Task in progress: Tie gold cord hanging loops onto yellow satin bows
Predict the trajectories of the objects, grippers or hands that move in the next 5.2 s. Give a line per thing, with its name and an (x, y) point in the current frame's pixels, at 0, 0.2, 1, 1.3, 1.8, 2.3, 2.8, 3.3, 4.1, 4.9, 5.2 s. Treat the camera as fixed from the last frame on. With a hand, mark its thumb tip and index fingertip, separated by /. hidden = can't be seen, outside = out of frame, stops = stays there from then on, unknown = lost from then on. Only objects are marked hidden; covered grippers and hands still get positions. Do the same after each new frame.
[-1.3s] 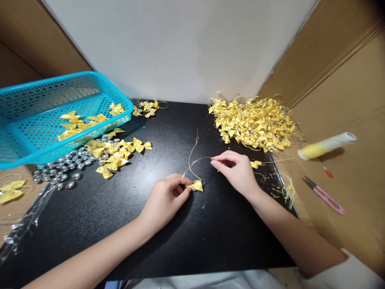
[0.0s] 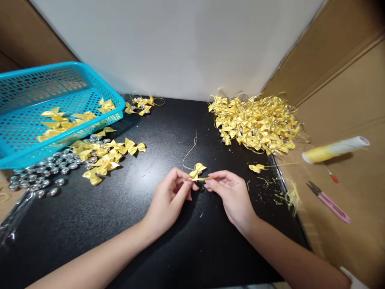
gold cord loop: (200, 180) (198, 181) (197, 184) (197, 184) (199, 185) (198, 189) (199, 191) (200, 191) (197, 191) (201, 193) (207, 184)
left hand: (192, 180)/(191, 184) (191, 181)/(192, 179) (191, 186)/(193, 183) (190, 186)/(192, 183) (190, 184)/(191, 181) (192, 185)/(187, 179) (195, 189)/(191, 183) (196, 192)/(190, 185) (194, 189)/(186, 180) (195, 187)/(188, 175) (195, 177)/(188, 174)
right hand: (204, 182)/(209, 178) (205, 182)/(210, 178) (202, 184)/(207, 183) (203, 183)/(207, 182) (204, 183)/(208, 181) (203, 187)/(209, 185) (203, 185)/(208, 185) (203, 183)/(208, 185) (202, 186)/(199, 186) (206, 182)/(203, 189) (210, 176)/(210, 184)

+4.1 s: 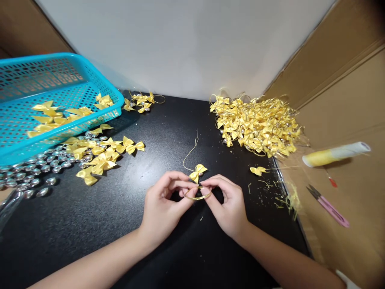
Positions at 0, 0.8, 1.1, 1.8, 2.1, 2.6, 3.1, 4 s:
yellow satin bow: (198, 173) (198, 173) (198, 172) (201, 193) (202, 203) (200, 188) (199, 186) (197, 184)
gold cord loop: (199, 193) (202, 196) (208, 186) (215, 195) (210, 184) (205, 195) (204, 194) (196, 183)
left hand: (195, 191)/(187, 182) (195, 189)/(189, 177) (195, 178)/(189, 175) (202, 201)/(197, 194) (203, 211)/(200, 207) (206, 196)/(200, 192) (206, 197)/(196, 192) (198, 192)/(191, 198)
right hand: (203, 188)/(201, 189) (207, 184)/(204, 191) (211, 178)/(211, 186) (209, 185)/(212, 192) (215, 176)/(214, 181) (206, 186)/(207, 193) (206, 187)/(206, 193) (203, 191)/(196, 184)

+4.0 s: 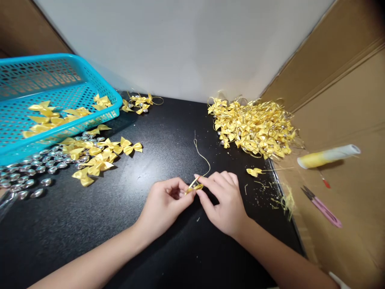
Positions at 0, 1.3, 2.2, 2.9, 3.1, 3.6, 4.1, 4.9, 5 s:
yellow satin bow: (194, 185) (159, 155) (121, 131) (162, 147) (150, 152) (199, 283) (198, 181) stops
gold cord loop: (193, 184) (150, 158) (107, 140) (142, 150) (132, 153) (168, 256) (180, 177) (183, 181) (183, 182)
left hand: (196, 193)/(188, 199) (163, 157)/(155, 165) (125, 136)/(116, 147) (162, 151)/(157, 155) (152, 158)/(149, 163) (185, 275)/(180, 254) (197, 183)/(186, 187) stops
right hand: (200, 192)/(193, 185) (206, 192)/(208, 207) (222, 166)/(218, 168) (300, 187)/(293, 176) (279, 211)/(276, 207) (218, 165)/(218, 165) (234, 157)/(234, 155) (208, 189)/(207, 197) (207, 189)/(207, 198)

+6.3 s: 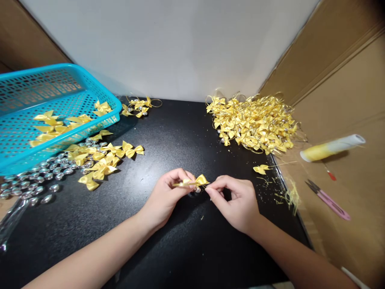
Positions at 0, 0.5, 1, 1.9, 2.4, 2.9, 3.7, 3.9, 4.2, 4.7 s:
gold cord loop: (183, 185) (183, 185) (184, 181) (183, 185) (185, 188) (187, 181) (195, 187) stops
left hand: (197, 185)/(188, 191) (198, 189)/(188, 192) (198, 188)/(187, 194) (199, 190)/(188, 194) (202, 191)/(188, 197) (200, 186)/(191, 194) (199, 189)/(195, 194) (197, 189)/(196, 194) (198, 190)/(196, 195) (201, 188)/(196, 192)
right hand: (210, 188)/(210, 196) (211, 188)/(211, 200) (212, 188)/(212, 200) (209, 189)/(210, 199) (207, 190)/(210, 201) (200, 190)/(204, 193) (205, 183)/(203, 185) (206, 183)/(202, 189) (205, 185)/(204, 190) (210, 187)/(207, 191)

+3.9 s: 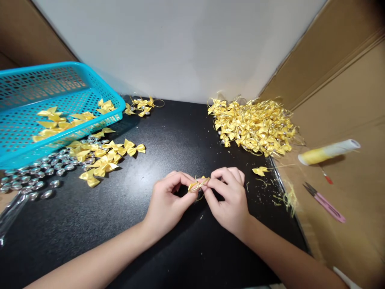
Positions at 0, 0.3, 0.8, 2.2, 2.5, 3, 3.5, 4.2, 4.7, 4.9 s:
yellow satin bow: (199, 184) (199, 184) (201, 183) (198, 176) (201, 179) stops
gold cord loop: (196, 185) (197, 186) (195, 184) (190, 172) (194, 173) (193, 170) (193, 170) (194, 171) (195, 173) (196, 174)
left hand: (197, 189)/(196, 193) (198, 189)/(196, 194) (201, 187)/(196, 191) (197, 177)/(188, 173) (201, 182)/(201, 182) (200, 184)/(202, 177) (199, 182)/(200, 177) (198, 183)/(195, 185) (194, 186)/(196, 187) (195, 186)/(197, 188)
right hand: (206, 182)/(203, 188) (206, 185)/(204, 190) (211, 186)/(207, 190) (255, 186)/(253, 189) (216, 188)/(210, 188) (207, 187)/(202, 190) stops

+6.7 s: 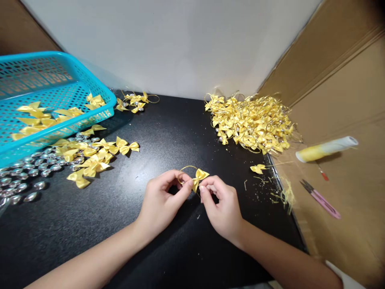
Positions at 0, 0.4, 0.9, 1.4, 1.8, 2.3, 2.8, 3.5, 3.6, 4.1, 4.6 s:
yellow satin bow: (199, 179) (199, 179) (199, 180) (196, 182) (196, 183) (196, 185) (196, 186) (194, 184) (196, 184) (195, 182) (197, 181)
gold cord loop: (188, 174) (188, 175) (190, 176) (188, 178) (187, 178) (187, 179) (186, 181) (184, 179) (185, 178) (184, 179) (188, 185)

